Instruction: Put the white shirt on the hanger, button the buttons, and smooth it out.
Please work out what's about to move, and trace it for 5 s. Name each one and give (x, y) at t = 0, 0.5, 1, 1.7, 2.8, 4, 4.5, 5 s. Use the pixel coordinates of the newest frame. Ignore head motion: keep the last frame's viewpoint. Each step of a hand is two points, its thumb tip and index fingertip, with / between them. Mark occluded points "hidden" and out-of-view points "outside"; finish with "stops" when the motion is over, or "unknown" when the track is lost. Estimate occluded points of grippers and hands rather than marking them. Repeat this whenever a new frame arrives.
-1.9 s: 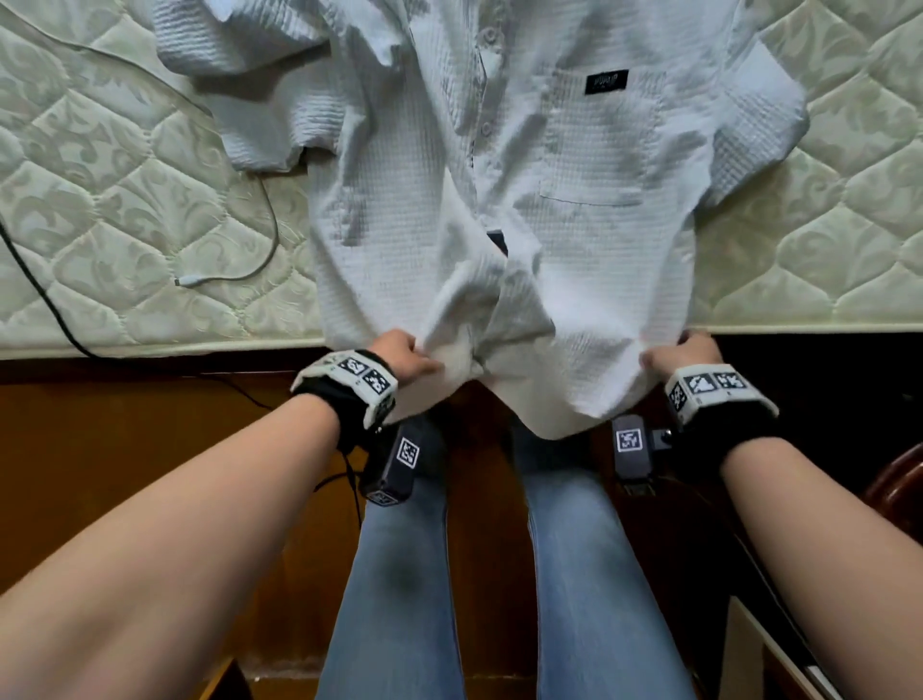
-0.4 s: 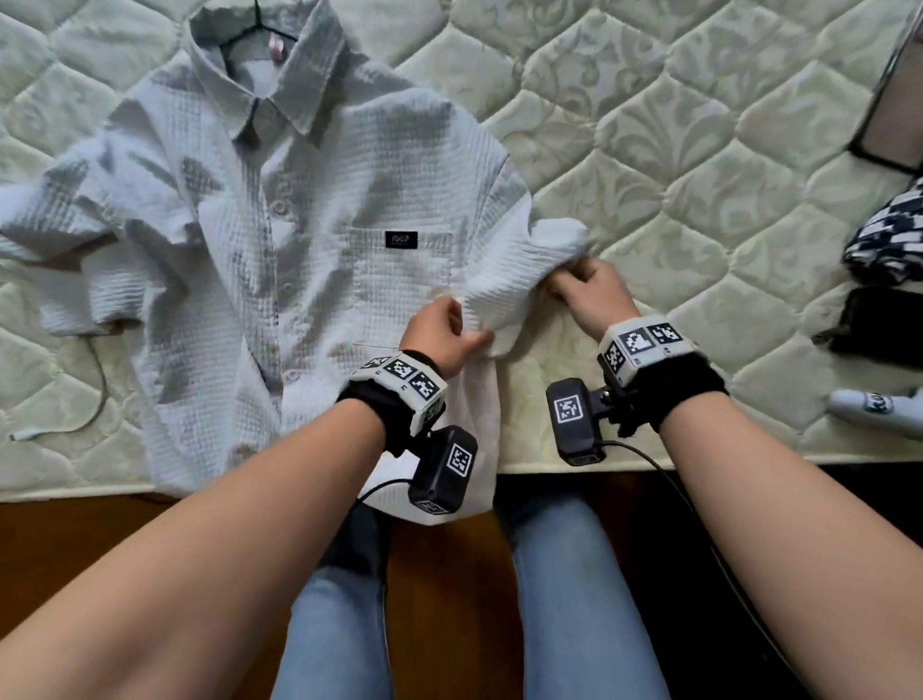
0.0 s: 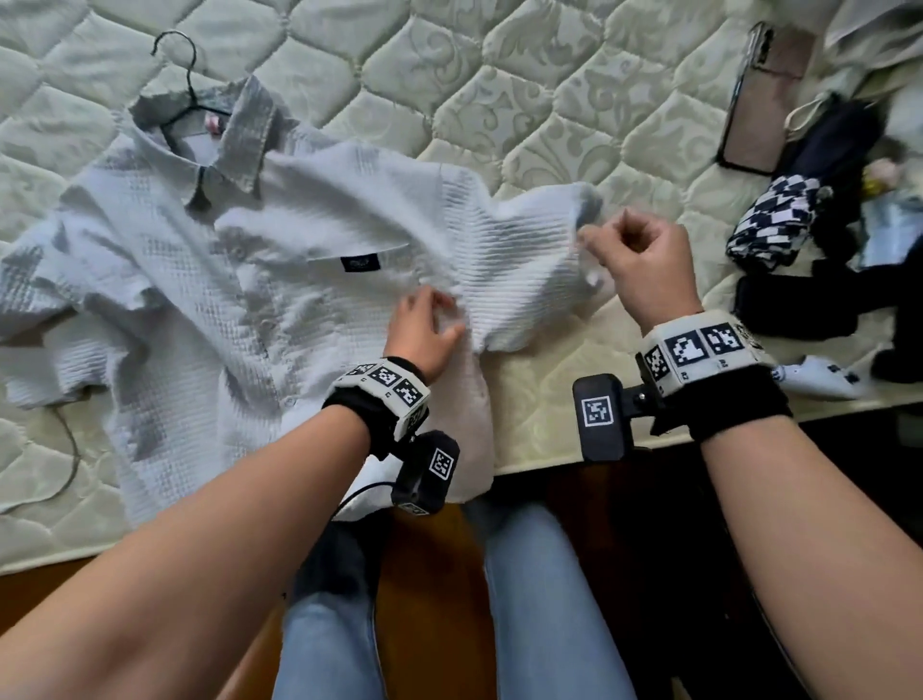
white short-sleeved shirt: (274, 303) (285, 299) (293, 293) (298, 296) (210, 309) (163, 329) (233, 329) (249, 335)
left hand: (460, 325)/(455, 309) (438, 349)/(443, 307) (451, 336)/(438, 284) (458, 364)/(462, 313) (12, 398)/outside outside (158, 479)/(156, 487) (113, 524)/(116, 517)
right hand: (576, 230)/(601, 250) (555, 253)/(603, 252) (526, 245)/(535, 234) (602, 301)/(606, 300) (77, 339)/(56, 288) (34, 332)/(23, 301) (307, 412)/(295, 397) (476, 470)/(505, 457)

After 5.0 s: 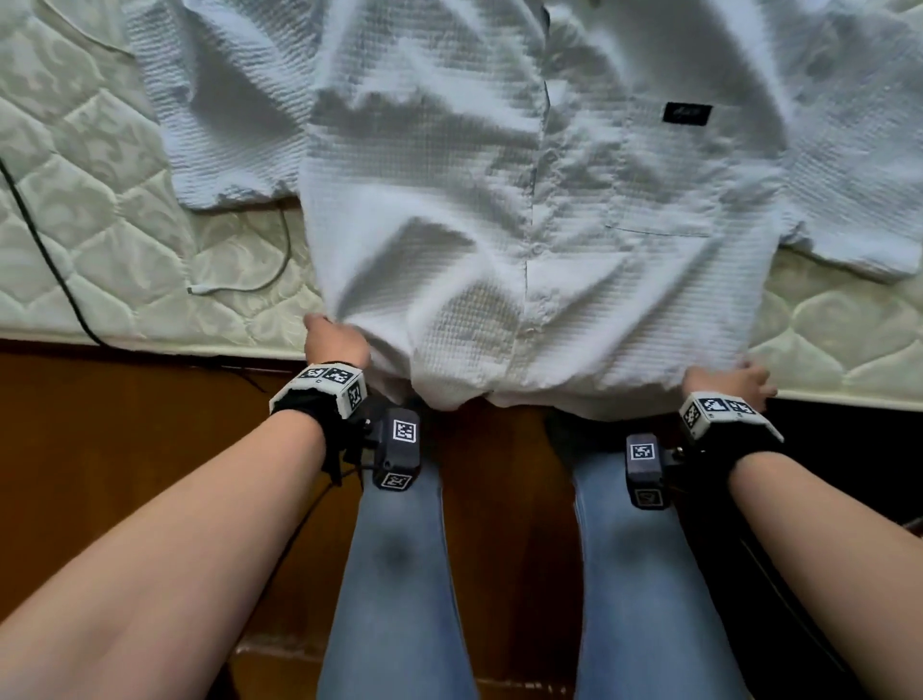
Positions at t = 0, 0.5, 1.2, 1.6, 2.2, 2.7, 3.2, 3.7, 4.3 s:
white short-sleeved shirt: (541, 159) (530, 199) (515, 232) (516, 217) (514, 200) (533, 166) (539, 169) (538, 167) (543, 178)
left hand: (334, 326)/(328, 322) (340, 332)/(321, 334) (296, 352)/(289, 354) (337, 397)/(310, 382) (298, 356)/(270, 341) (445, 247)/(431, 197) (512, 163)/(491, 78) (512, 165)/(490, 79) (506, 175)/(485, 76)
right hand: (709, 377)/(737, 373) (716, 378)/(730, 382) (714, 412)/(724, 419) (674, 420)/(684, 416) (713, 413)/(744, 388) (667, 271)/(694, 239) (695, 12)/outside outside (685, 38)/(699, 30)

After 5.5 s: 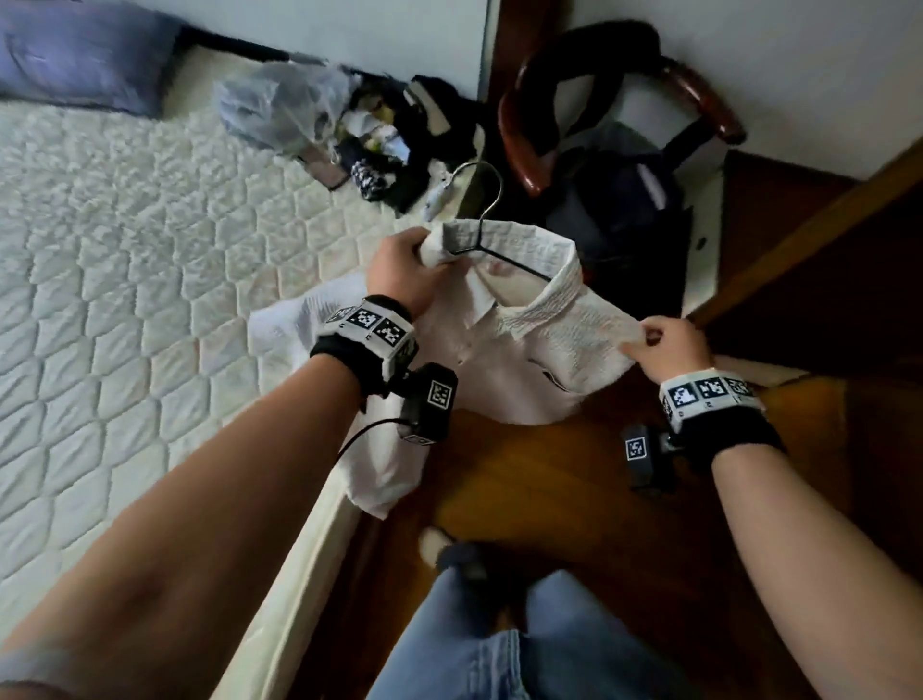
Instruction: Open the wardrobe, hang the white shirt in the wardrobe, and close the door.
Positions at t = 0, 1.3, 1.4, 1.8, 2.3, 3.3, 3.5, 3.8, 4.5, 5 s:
white short-sleeved shirt: (476, 354) outside outside outside outside outside outside outside outside hidden
dark wire hanger: (479, 245) outside outside outside outside outside outside outside hidden hidden
left hand: (470, 258)/(445, 258) outside outside outside outside outside outside outside outside unknown
right hand: (613, 340)/(627, 337) outside outside outside outside outside outside outside outside unknown

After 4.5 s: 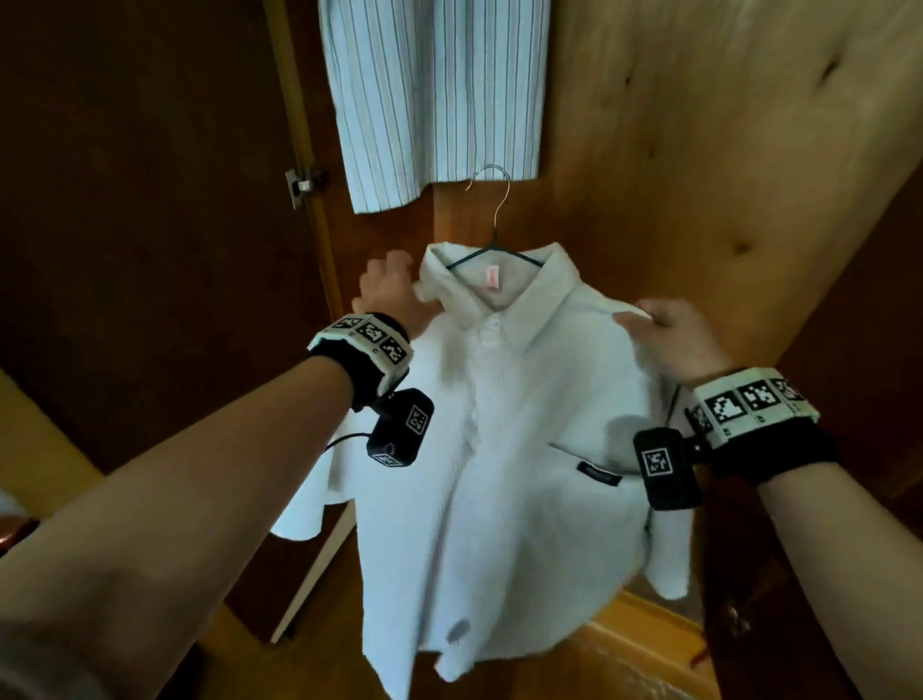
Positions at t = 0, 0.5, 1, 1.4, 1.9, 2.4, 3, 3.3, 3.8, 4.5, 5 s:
white short-sleeved shirt: (490, 447) (614, 171) (545, 32) outside outside outside outside outside (353, 241) stops
dark wire hanger: (495, 245) (597, 4) outside outside outside outside hidden hidden hidden hidden hidden
wooden wardrobe door: (151, 260) (151, 260) (151, 260) (151, 260) (151, 260) (151, 260) (151, 260) (151, 260) (151, 260) (71, 400) (62, 418)
left hand: (445, 299)/(410, 268) (589, 122)/(569, 126) outside outside outside outside outside (486, 66)/(493, 50) (452, 365)/(457, 357) (96, 601)/(103, 605) (13, 583)/(53, 517)
right hand: (611, 315)/(627, 346) (685, 73)/(689, 82) outside outside outside outside outside (517, 27)/(518, 29) (466, 333)/(469, 319) (172, 585)/(190, 562) (118, 549)/(129, 534)

